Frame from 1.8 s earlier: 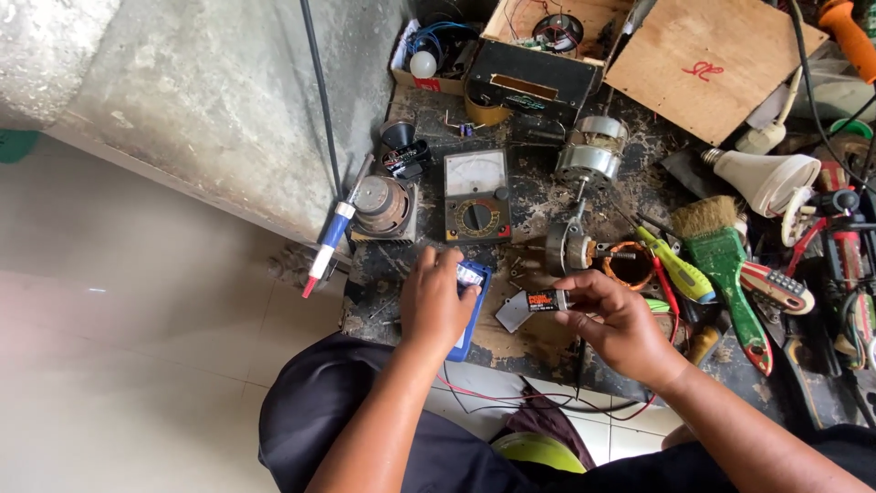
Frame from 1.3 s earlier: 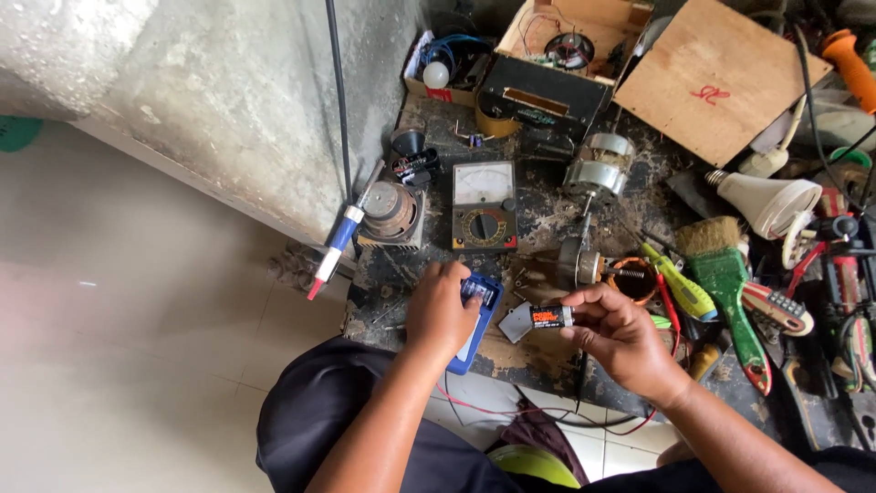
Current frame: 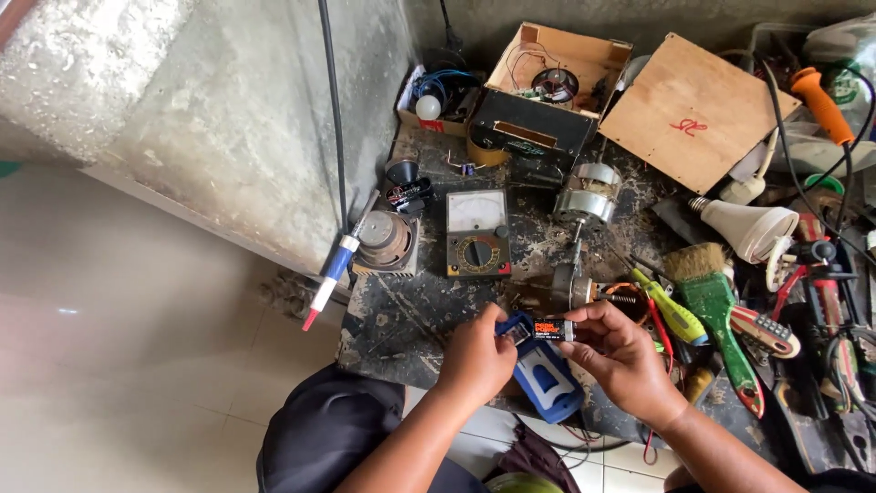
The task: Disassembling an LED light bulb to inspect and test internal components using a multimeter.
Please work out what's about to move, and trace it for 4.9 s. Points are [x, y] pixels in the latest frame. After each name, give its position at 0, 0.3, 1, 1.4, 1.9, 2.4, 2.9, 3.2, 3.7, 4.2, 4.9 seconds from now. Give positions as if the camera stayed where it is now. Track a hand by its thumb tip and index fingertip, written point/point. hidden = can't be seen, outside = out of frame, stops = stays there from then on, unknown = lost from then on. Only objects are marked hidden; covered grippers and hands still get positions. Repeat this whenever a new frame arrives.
left hand: [506, 338]/[505, 327] [509, 353]/[502, 336] [509, 359]/[501, 329] [508, 358]/[497, 340] [533, 380]/[504, 349] [513, 380]/[502, 341] [526, 359]/[515, 332] [517, 345]/[513, 319] [518, 337]/[506, 320] [501, 328]/[500, 327] [499, 334]/[519, 331]
right hand: [564, 351]/[569, 324] [562, 354]/[565, 328] [548, 338]/[551, 320] [540, 345]/[553, 334] [542, 346]/[551, 334] [540, 343]/[548, 329] [548, 339]/[554, 327] [552, 336]/[556, 325] [572, 328]/[574, 320] [573, 334]/[571, 324] [550, 338]/[534, 321]

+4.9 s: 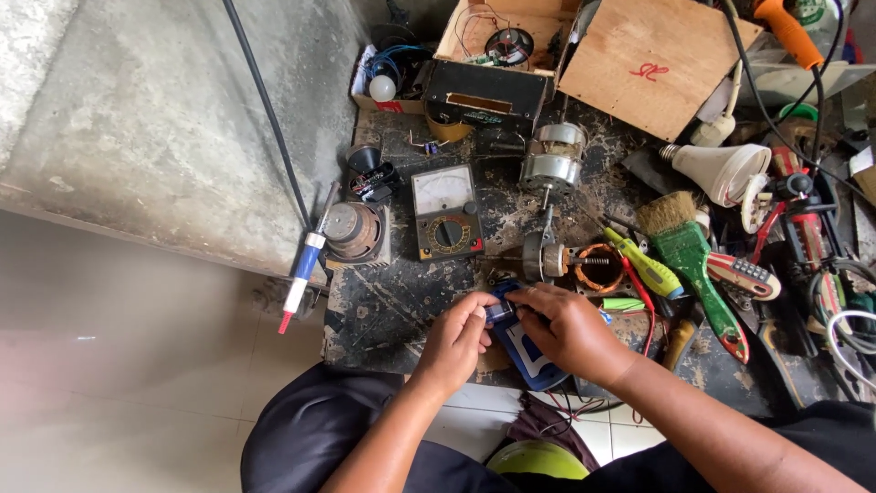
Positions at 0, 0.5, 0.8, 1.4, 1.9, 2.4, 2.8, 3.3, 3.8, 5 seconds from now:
black and orange 9V battery: [521, 308] hidden hidden hidden hidden [541, 302] [545, 304] [549, 316] [546, 322] [524, 310]
left hand: [475, 314]/[497, 308] [491, 306]/[499, 300] [492, 304]/[501, 299] [491, 304]/[501, 300] [503, 311]/[506, 297] [499, 310]/[506, 297] [495, 308]/[505, 294] [492, 303]/[503, 292] [489, 303]/[501, 295] [500, 311]/[503, 309]
right hand: [524, 312]/[506, 297] [519, 315]/[507, 295] [519, 315]/[507, 298] [521, 309]/[510, 297] [517, 316]/[510, 297] [531, 322]/[526, 275] [534, 320]/[538, 266] [562, 301]/[551, 257] [550, 306]/[533, 271] [519, 318]/[503, 296]

